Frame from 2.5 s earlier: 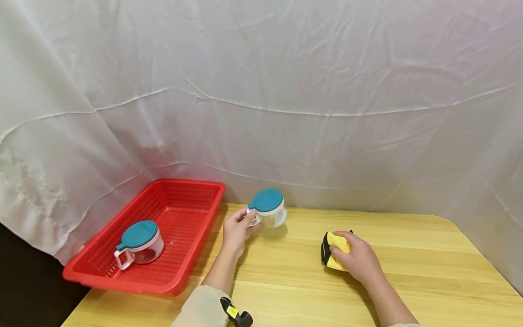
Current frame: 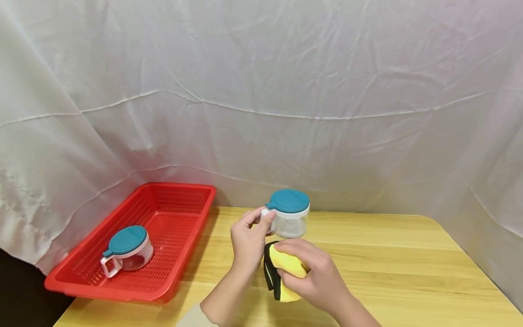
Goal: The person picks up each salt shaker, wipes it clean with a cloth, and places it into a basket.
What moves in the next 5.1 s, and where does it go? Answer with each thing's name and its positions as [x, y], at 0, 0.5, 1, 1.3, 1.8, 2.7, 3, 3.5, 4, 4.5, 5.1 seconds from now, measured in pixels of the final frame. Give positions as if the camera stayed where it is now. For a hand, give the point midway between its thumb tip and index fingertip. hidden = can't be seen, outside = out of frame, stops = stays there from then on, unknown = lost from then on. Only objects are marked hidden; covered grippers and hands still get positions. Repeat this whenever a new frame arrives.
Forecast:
yellow cloth with black trim: [284, 270] [297, 250] [300, 244] [300, 245] [298, 248] [301, 247] [299, 249] [312, 240] [300, 248] [305, 245] [299, 249]
left hand: [275, 210] [280, 213] [275, 210] [276, 210] [279, 212] [284, 216] [284, 216] [275, 210] [279, 213] stops
right hand: [279, 259] [296, 238] [301, 233] [300, 235] [298, 236] [299, 237] [297, 238] [310, 230] [299, 237] [303, 234] [297, 239]

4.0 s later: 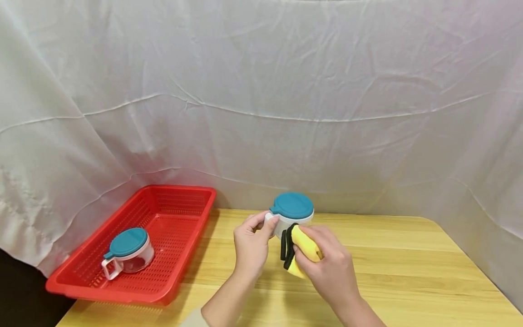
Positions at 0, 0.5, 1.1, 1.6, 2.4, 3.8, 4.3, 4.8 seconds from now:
yellow cloth with black trim: [300, 249] [304, 246] [299, 250] [307, 244] [296, 255] [314, 241] [302, 250] [324, 234]
left hand: [279, 215] [278, 214] [279, 215] [275, 212] stops
right hand: [298, 238] [303, 235] [297, 240] [306, 234] [293, 243] [312, 231] [300, 239] [322, 224]

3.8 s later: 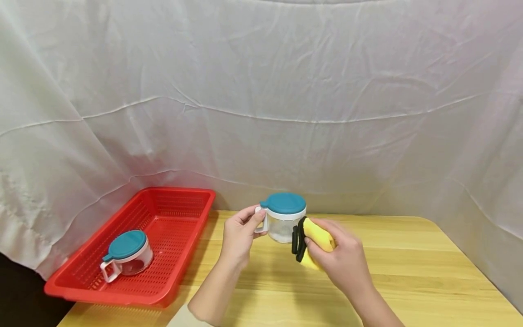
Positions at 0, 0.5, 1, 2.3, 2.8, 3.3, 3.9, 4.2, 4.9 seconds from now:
clear salt shaker with teal lid: [285, 217] [289, 218] [289, 219] [289, 221] [295, 226] [294, 228] [291, 227] [298, 227] [293, 225]
yellow cloth with black trim: [312, 242] [300, 251] [322, 234] [315, 240] [321, 238] [320, 237] [316, 240] [325, 234] [320, 238]
left hand: [267, 209] [272, 212] [270, 211] [271, 212] [275, 214] [276, 216] [274, 214] [278, 218] [274, 214]
right hand: [310, 231] [298, 240] [320, 225] [315, 231] [319, 229] stops

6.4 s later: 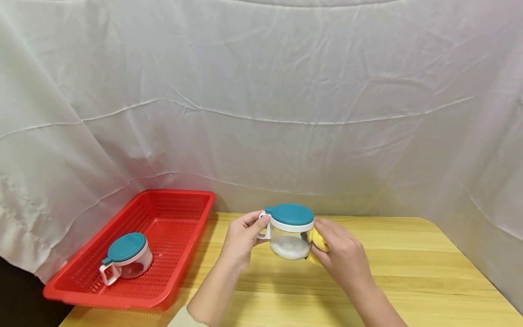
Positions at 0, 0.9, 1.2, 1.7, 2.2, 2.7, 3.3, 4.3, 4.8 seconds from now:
clear salt shaker with teal lid: [291, 231] [294, 240] [292, 240] [289, 249] [288, 258] [287, 255] [290, 268] [284, 242] [283, 237]
yellow cloth with black trim: [317, 242] [324, 246] [322, 249] [318, 255] [321, 252] [315, 262] [317, 248] stops
left hand: [272, 215] [275, 221] [274, 221] [273, 226] [272, 232] [272, 230] [277, 239] [268, 220] [266, 216]
right hand: [312, 231] [311, 234] [307, 238] [301, 246] [303, 244] [296, 252] [303, 245] [304, 240] [307, 236]

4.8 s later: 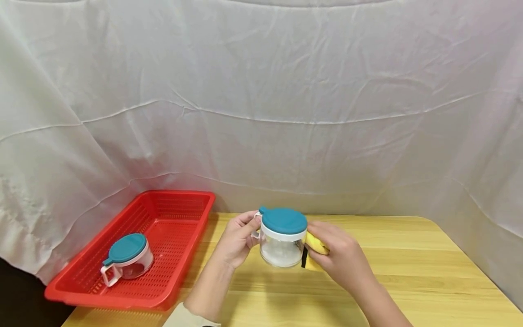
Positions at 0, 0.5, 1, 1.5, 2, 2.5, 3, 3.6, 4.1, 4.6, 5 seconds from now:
clear salt shaker with teal lid: [283, 237] [286, 228] [295, 230] [291, 225] [299, 230] [300, 230] [288, 220] [286, 219] [282, 216] [286, 218] [287, 219]
yellow cloth with black trim: [315, 247] [312, 246] [320, 242] [317, 243] [325, 239] [326, 237] [313, 240] [314, 237] [296, 250] [305, 245] [285, 263]
left hand: [265, 216] [265, 213] [274, 218] [271, 216] [280, 221] [281, 223] [270, 214] [267, 213] [265, 212] [268, 214] [270, 215]
right hand: [307, 236] [309, 236] [314, 232] [315, 234] [320, 230] [321, 230] [312, 236] [311, 231] [292, 247] [299, 240] [281, 258]

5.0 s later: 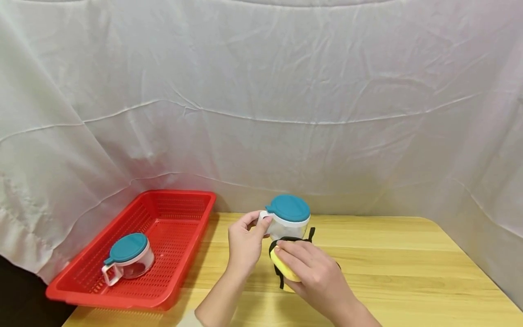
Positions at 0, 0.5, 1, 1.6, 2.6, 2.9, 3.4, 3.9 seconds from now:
clear salt shaker with teal lid: [288, 219] [288, 220] [291, 219] [289, 218] [291, 222] [296, 224] [294, 227] [302, 235]
yellow cloth with black trim: [286, 263] [304, 246] [291, 260] [301, 253] [324, 235] [337, 229] [305, 225] [303, 207]
left hand: [271, 215] [270, 215] [274, 218] [274, 218] [274, 218] [277, 219] [284, 221] [288, 225]
right hand: [282, 258] [299, 240] [287, 251] [299, 239] [323, 223] [335, 217] [302, 223] [297, 202]

